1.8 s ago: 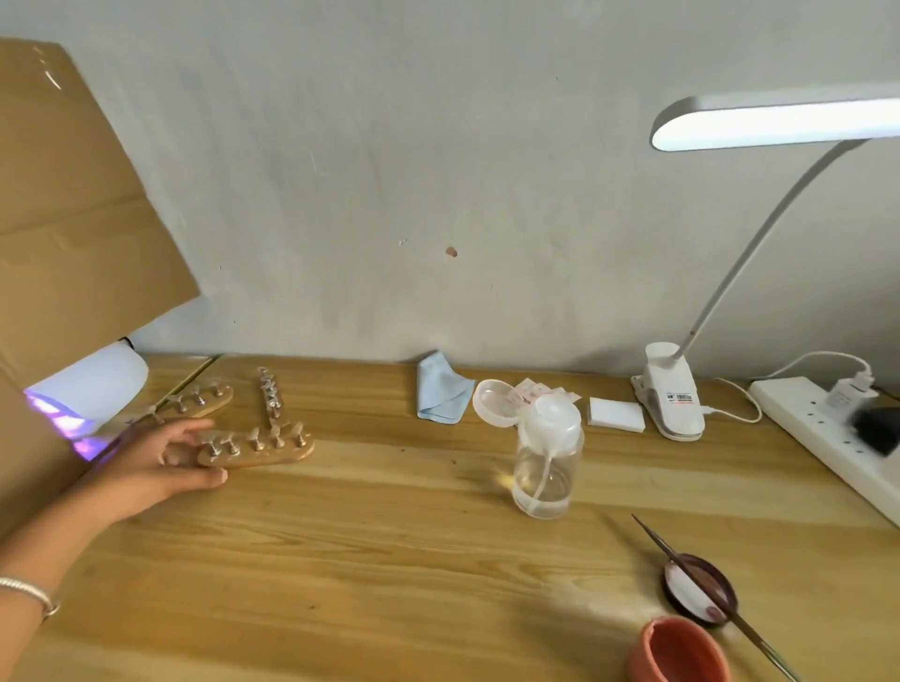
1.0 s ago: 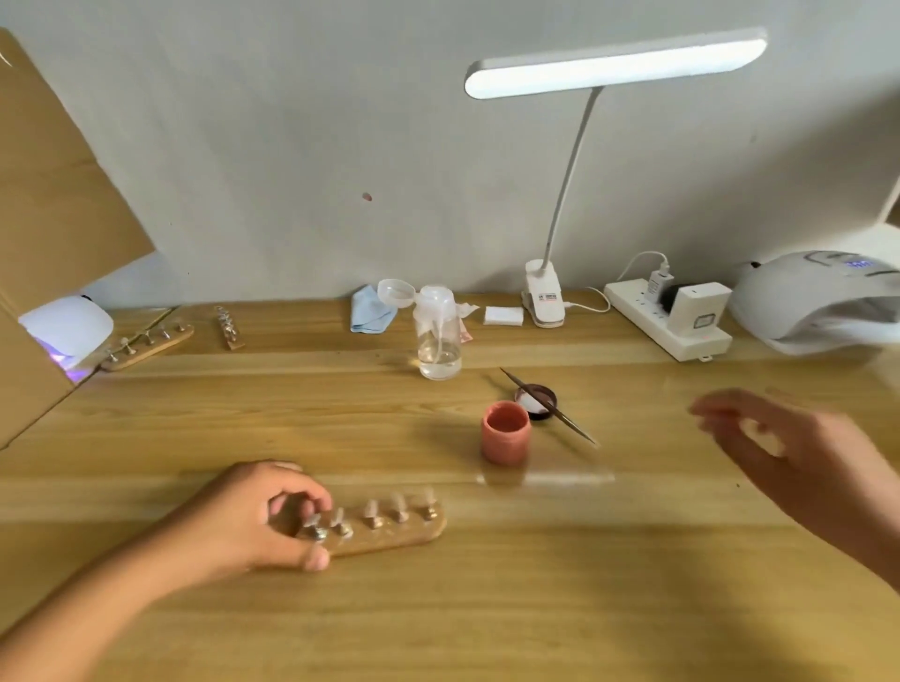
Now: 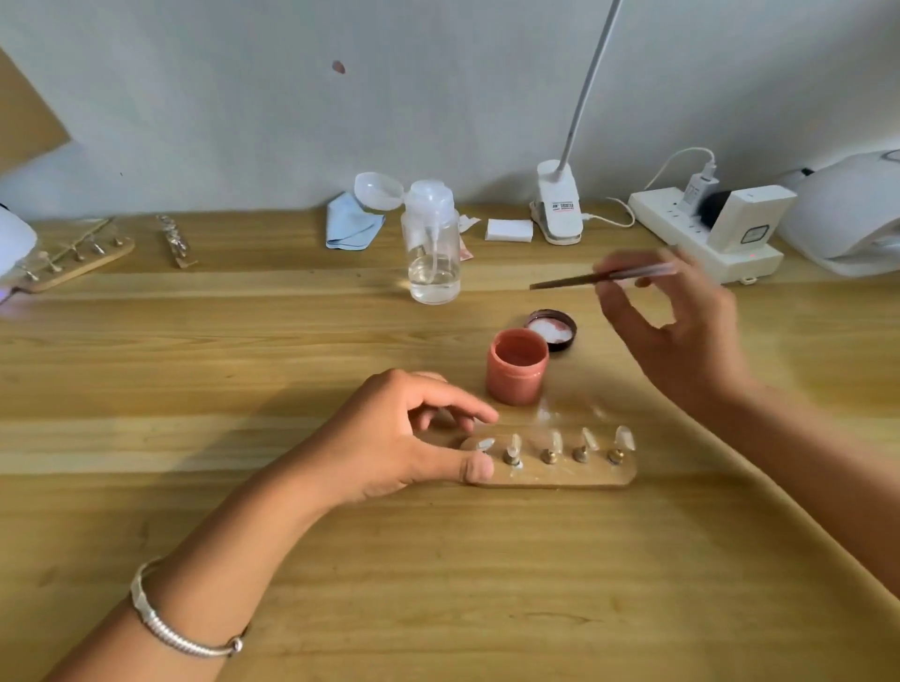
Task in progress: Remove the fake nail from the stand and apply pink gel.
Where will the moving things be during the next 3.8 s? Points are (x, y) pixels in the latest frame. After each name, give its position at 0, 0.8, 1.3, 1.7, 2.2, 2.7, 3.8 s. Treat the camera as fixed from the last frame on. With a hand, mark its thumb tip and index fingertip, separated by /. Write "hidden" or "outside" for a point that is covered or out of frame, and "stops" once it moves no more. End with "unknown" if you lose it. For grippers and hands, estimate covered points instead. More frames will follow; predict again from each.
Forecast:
thin nail brush: (605, 277) (593, 302) (595, 306) (640, 304) (680, 278) (713, 348) (671, 447)
fake nail on metal peg: (484, 449) (484, 457) (477, 440) (459, 390) (474, 350) (492, 375) (501, 397)
left hand: (503, 479)/(505, 417) (504, 470)/(491, 455) (494, 451)/(487, 438) (472, 408)/(478, 377) (491, 369)/(485, 348) (503, 396)/(493, 378) (514, 418)/(516, 400)
right hand: (601, 283)/(596, 272) (573, 306)/(570, 308) (570, 304)/(577, 310) (640, 273)/(638, 289) (691, 256)/(684, 266) (732, 321)/(711, 321) (589, 423)/(576, 411)

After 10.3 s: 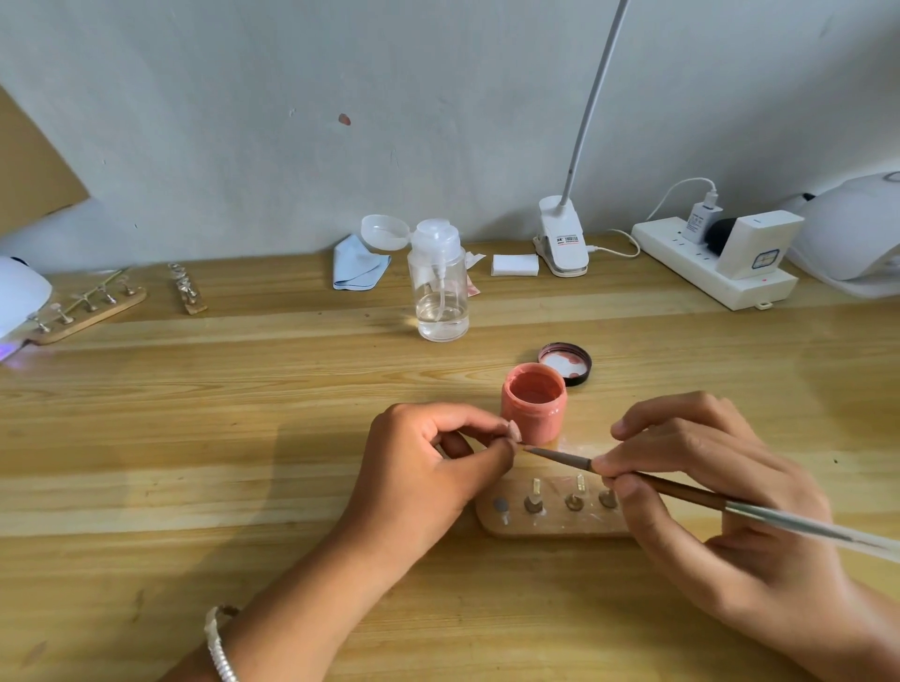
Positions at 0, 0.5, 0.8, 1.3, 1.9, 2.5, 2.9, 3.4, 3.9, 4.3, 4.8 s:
thin nail brush: (712, 499) (711, 495) (696, 496) (718, 502) (699, 486) (705, 492) (705, 498) (721, 495) (721, 492) (731, 476) (713, 487)
right hand: (616, 475)/(594, 467) (624, 469)/(599, 465) (613, 472)/(588, 466) (626, 474)/(602, 468) (619, 464)/(598, 446) (621, 465)/(597, 452) (619, 473)/(598, 469) (628, 466)/(606, 464) (629, 464)/(608, 457) (644, 443)/(621, 435) (627, 462)/(606, 450)

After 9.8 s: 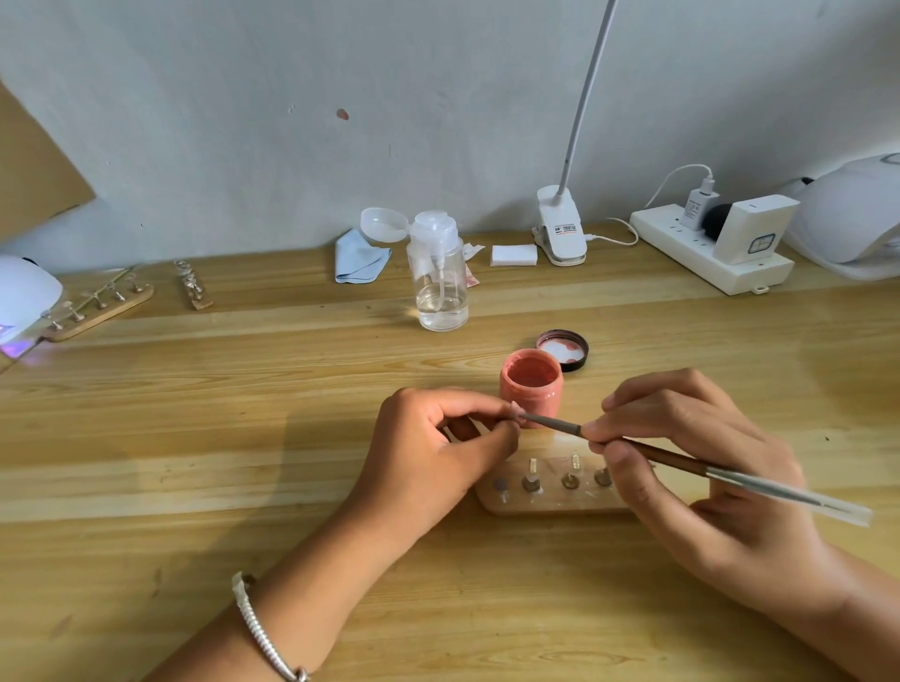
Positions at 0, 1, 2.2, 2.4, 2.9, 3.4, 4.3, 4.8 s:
thin nail brush: (693, 465) (686, 454) (722, 444) (721, 443) (728, 427) (704, 284) (601, 341) (679, 309)
fake nail on metal peg: (517, 413) (513, 410) (509, 465) (497, 470) stops
fake nail on metal peg: (532, 475) (532, 475) (532, 475) (532, 475) (533, 476) (542, 468) (479, 380) (490, 381)
left hand: (519, 425)/(536, 410) (524, 413)/(541, 403) (524, 497)/(522, 465) (517, 499)/(522, 469) (545, 493)/(544, 461) (544, 460)/(541, 457) (477, 391)/(479, 377) (494, 398)/(492, 384)
right hand: (616, 441)/(592, 437) (609, 431)/(588, 415) (636, 418)/(618, 410) (635, 419)/(615, 413) (646, 408)/(637, 377) (633, 310)/(633, 317) (558, 358)/(552, 364) (650, 304)/(628, 310)

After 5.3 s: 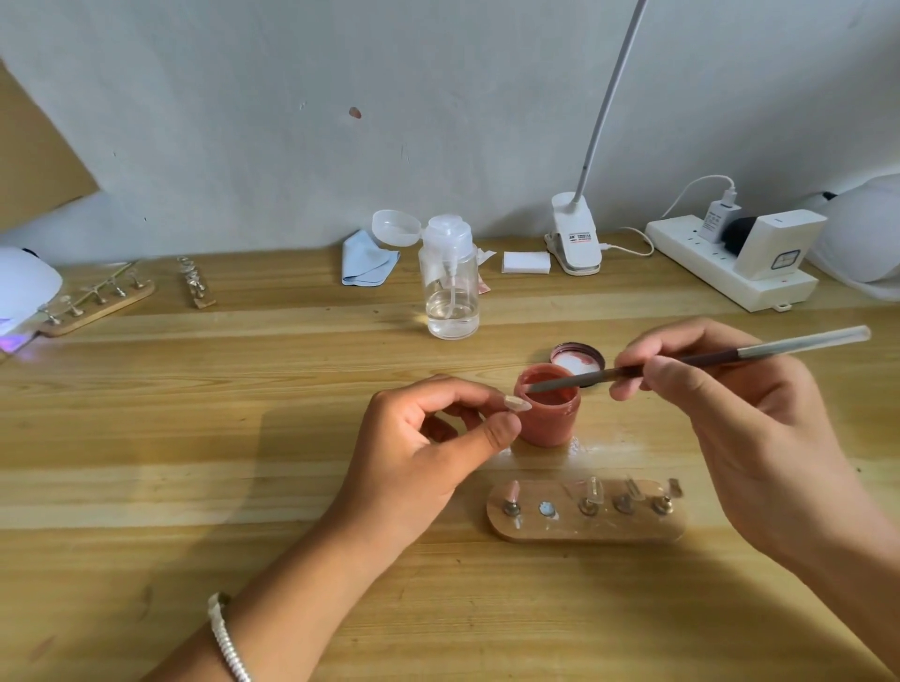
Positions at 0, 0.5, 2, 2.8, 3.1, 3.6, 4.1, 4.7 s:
thin nail brush: (696, 361) (680, 371) (678, 372) (679, 374) (693, 366) (685, 378) (681, 380) (712, 365)
right hand: (656, 365)/(626, 368) (639, 377)/(607, 368) (628, 377)/(608, 380) (633, 377)/(606, 374) (635, 367)/(615, 370) (635, 379)/(604, 374) (625, 380)/(602, 375) (660, 373)/(636, 371)

